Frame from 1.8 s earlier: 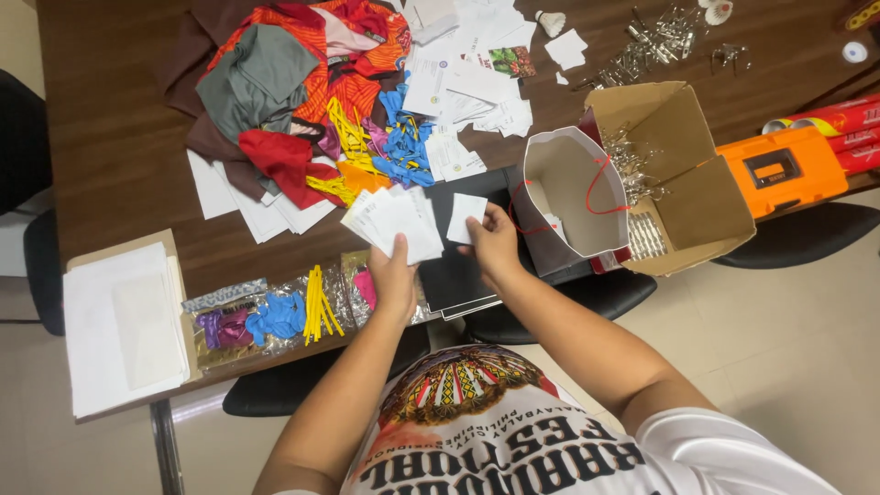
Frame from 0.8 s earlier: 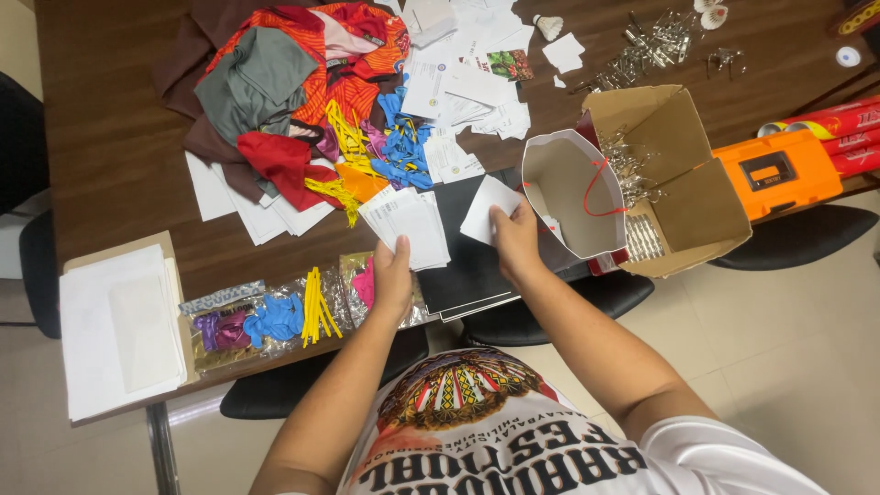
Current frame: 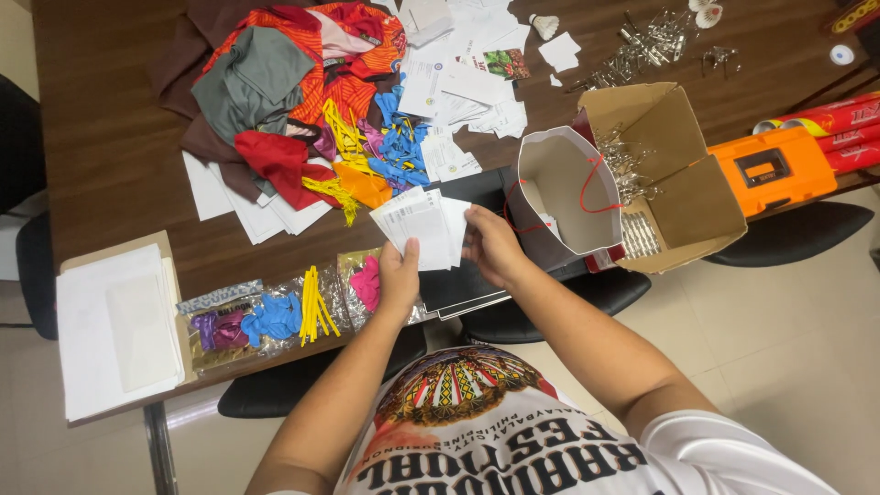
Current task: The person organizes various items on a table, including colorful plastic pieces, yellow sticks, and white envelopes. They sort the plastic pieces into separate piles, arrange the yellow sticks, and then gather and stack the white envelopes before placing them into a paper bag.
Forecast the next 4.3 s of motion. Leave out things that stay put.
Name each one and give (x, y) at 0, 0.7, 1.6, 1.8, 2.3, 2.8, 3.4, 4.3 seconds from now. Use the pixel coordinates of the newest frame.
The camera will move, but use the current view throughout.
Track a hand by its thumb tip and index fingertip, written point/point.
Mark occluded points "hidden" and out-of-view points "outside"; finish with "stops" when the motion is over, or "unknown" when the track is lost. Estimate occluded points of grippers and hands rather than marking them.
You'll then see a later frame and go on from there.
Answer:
left hand: (414, 240)/(418, 237) (421, 242)/(425, 238) (421, 244)/(421, 239) (423, 244)/(423, 240) (437, 249)/(430, 238) (400, 236)/(408, 235) (430, 242)/(424, 236) (429, 234)/(419, 219)
right hand: (468, 212)/(454, 211) (451, 221)/(457, 213) (456, 212)/(438, 210) (437, 227)/(453, 191) (436, 227)/(440, 214) (479, 198)/(476, 192) (432, 226)/(452, 201) (443, 220)/(441, 209)

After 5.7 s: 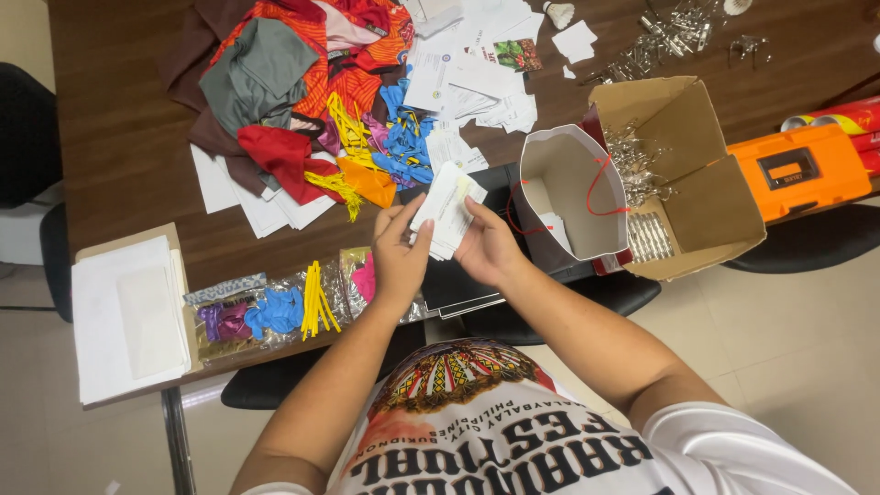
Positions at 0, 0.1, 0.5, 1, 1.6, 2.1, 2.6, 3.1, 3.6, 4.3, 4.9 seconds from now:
stack of small white envelopes: (448, 209) (450, 208) (449, 206) (448, 217) (430, 233) (403, 222) (418, 229) (412, 226) (411, 233) (433, 271) (437, 263)
left hand: (434, 226)/(426, 200) (431, 227)/(425, 204) (450, 245)/(451, 227) (422, 229)/(416, 207) (424, 233)/(425, 216) (402, 229)/(405, 217) (445, 251)/(437, 207) (433, 244)/(421, 199) (429, 244)/(420, 198) (472, 295)/(447, 239) (471, 302)/(450, 233)
right hand: (470, 198)/(445, 194) (472, 199)/(449, 193) (480, 197)/(450, 192) (447, 214)/(439, 195) (426, 246)/(429, 205) (436, 229)/(433, 213) (444, 233)/(439, 216) (454, 210)/(417, 205) (437, 238)/(417, 216) (452, 257)/(432, 248) (454, 255)/(434, 244)

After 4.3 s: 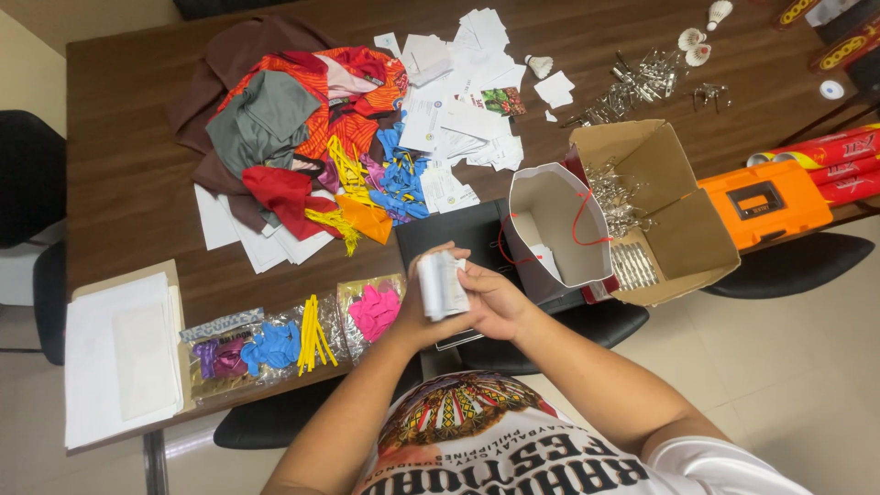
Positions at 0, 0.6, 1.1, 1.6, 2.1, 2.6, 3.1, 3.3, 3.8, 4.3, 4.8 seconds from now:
stack of small white envelopes: (443, 285) (446, 277) (442, 274) (440, 302) (436, 302) (451, 284) (503, 261) (538, 230) (547, 213) (476, 237) (440, 243)
paper bag with red handles: (555, 231) (555, 231) (555, 231) (555, 231) (555, 231) (555, 231) (555, 231) (546, 224) (526, 246) (475, 232) (463, 227)
left hand: (480, 306)/(457, 252) (480, 312)/(460, 246) (439, 271)/(433, 228) (443, 292)/(456, 286) (453, 303)/(465, 287) (455, 294)/(461, 276) (482, 269)/(480, 266) (509, 244)/(501, 226) (514, 290)/(501, 255) (464, 297)/(435, 247) (446, 292)/(413, 246)
right hand: (460, 271)/(440, 264) (462, 270)/(441, 261) (457, 269)/(441, 253) (454, 296)/(438, 289) (438, 296)/(422, 252) (457, 272)/(452, 263) (504, 262)/(498, 226) (562, 231)/(559, 217) (565, 210)/(565, 197) (493, 229)/(483, 218) (433, 228)/(427, 220)

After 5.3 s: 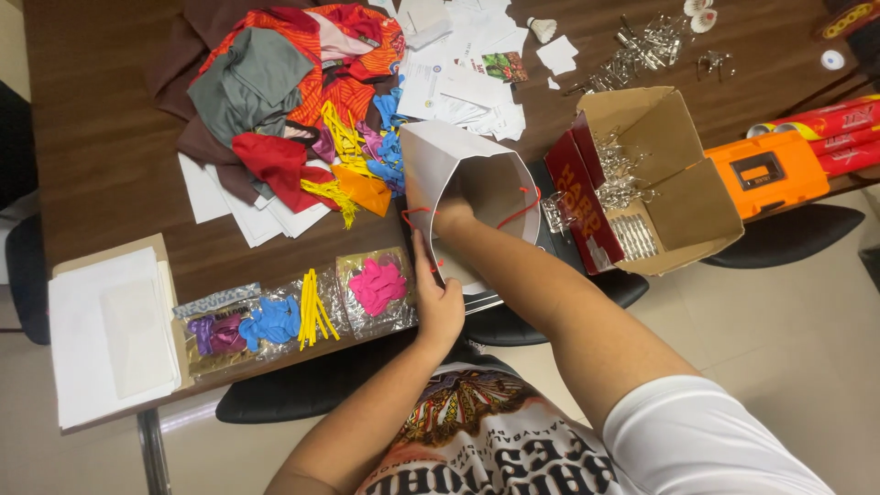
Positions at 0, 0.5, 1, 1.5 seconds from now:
stack of small white envelopes: (504, 229) (589, 226) stops
paper bag with red handles: (470, 206) (510, 206) (591, 191) (596, 191)
left hand: (450, 280)/(417, 230) (488, 266)/(463, 218) (580, 236)/(544, 208) (539, 245)/(503, 219)
right hand: (424, 213)/(419, 199) (564, 215)/(578, 182) (629, 215)/(613, 197) (629, 207)/(661, 165)

